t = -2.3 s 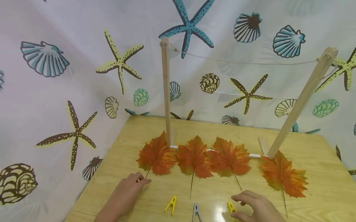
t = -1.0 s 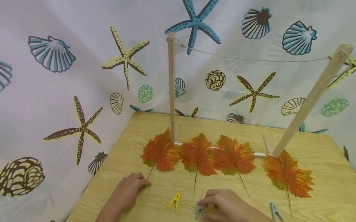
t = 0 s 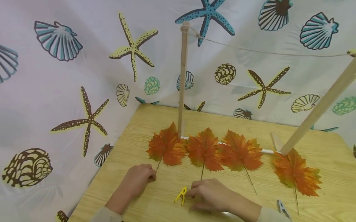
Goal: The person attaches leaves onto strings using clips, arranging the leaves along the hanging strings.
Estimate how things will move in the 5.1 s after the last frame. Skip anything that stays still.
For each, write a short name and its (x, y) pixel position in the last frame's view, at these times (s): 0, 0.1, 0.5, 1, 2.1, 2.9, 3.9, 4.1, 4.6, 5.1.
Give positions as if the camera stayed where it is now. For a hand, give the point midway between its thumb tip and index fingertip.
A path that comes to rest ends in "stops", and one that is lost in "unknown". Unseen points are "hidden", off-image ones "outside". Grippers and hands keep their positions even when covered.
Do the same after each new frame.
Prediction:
orange maple leaf: (166, 146) (166, 146) (166, 146) (168, 148) (168, 147) (145, 159) (143, 164) (141, 166) (156, 178) (162, 176)
yellow clothespin: (182, 195) (182, 195) (180, 197) (181, 197) (181, 198) (185, 191) (191, 173) (192, 171) (196, 167) (200, 163)
left hand: (149, 172) (150, 173) (153, 174) (155, 172) (159, 170) (164, 167) (173, 157) (173, 153) (177, 147) (180, 141)
right hand: (177, 194) (175, 193) (170, 193) (170, 193) (169, 192) (172, 185) (177, 167) (179, 164) (182, 158) (185, 154)

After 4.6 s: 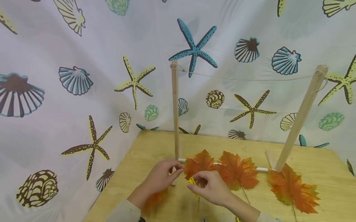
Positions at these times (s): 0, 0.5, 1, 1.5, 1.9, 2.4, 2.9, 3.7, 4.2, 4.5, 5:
orange maple leaf: (155, 199) (161, 196) (167, 190) (172, 185) (178, 182) (181, 178) (182, 172) (189, 166) (193, 162) (191, 158) (191, 149)
yellow clothespin: (193, 184) (196, 179) (200, 169) (200, 161) (201, 157) (200, 152) (202, 146) (204, 130) (202, 120) (199, 113) (198, 101)
left hand: (174, 165) (177, 159) (179, 154) (178, 147) (178, 143) (177, 139) (177, 133) (182, 128) (183, 124) (182, 121) (183, 113)
right hand: (179, 176) (182, 171) (185, 162) (185, 156) (186, 153) (185, 148) (187, 143) (189, 126) (188, 117) (185, 111) (183, 100)

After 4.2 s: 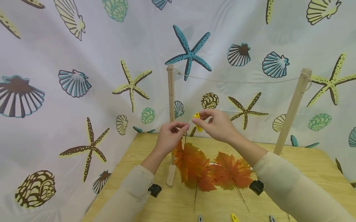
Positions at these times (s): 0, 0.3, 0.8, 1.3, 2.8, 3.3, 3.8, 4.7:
orange maple leaf: (189, 162) (187, 158) (187, 148) (188, 142) (191, 130) (190, 124) (190, 123) (194, 120)
yellow clothespin: (197, 120) (195, 114) (193, 102) (192, 94) (190, 69) (188, 70) (186, 74) (186, 74)
left hand: (179, 125) (178, 122) (179, 114) (179, 109) (181, 95) (180, 90) (179, 88) (176, 86)
right hand: (184, 118) (181, 112) (179, 101) (178, 93) (178, 67) (176, 69) (175, 72) (175, 73)

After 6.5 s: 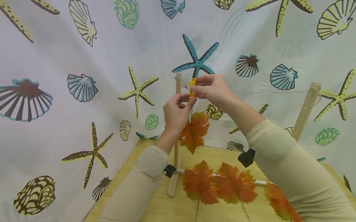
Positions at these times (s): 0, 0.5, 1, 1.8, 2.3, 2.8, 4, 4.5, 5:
left hand: (183, 98) (182, 99) (178, 101) (178, 106) (178, 109) (179, 112) (182, 119) (182, 124) (185, 132)
right hand: (182, 87) (184, 89) (189, 87) (194, 93) (195, 100) (194, 107) (191, 121) (191, 127) (191, 134)

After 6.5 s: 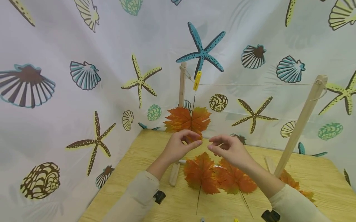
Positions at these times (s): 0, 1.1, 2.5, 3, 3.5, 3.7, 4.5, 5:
left hand: (189, 137) (193, 151) (192, 160) (193, 165) (193, 170) (193, 175) (192, 181) (192, 183)
right hand: (197, 141) (199, 159) (199, 174) (198, 182) (197, 192) (195, 195) (195, 210) (195, 214)

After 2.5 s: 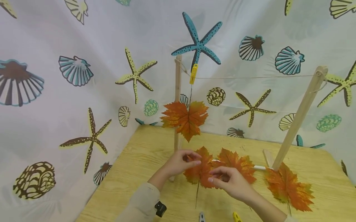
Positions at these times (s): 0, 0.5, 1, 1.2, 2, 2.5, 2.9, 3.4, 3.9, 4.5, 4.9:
left hand: (190, 155) (190, 160) (191, 166) (190, 171) (190, 176) (190, 178) (189, 180) (189, 182) (191, 183) (191, 181) (191, 180)
right hand: (197, 170) (196, 178) (194, 187) (193, 191) (193, 205) (193, 209) (192, 211) (192, 215) (194, 214) (195, 206) (194, 202)

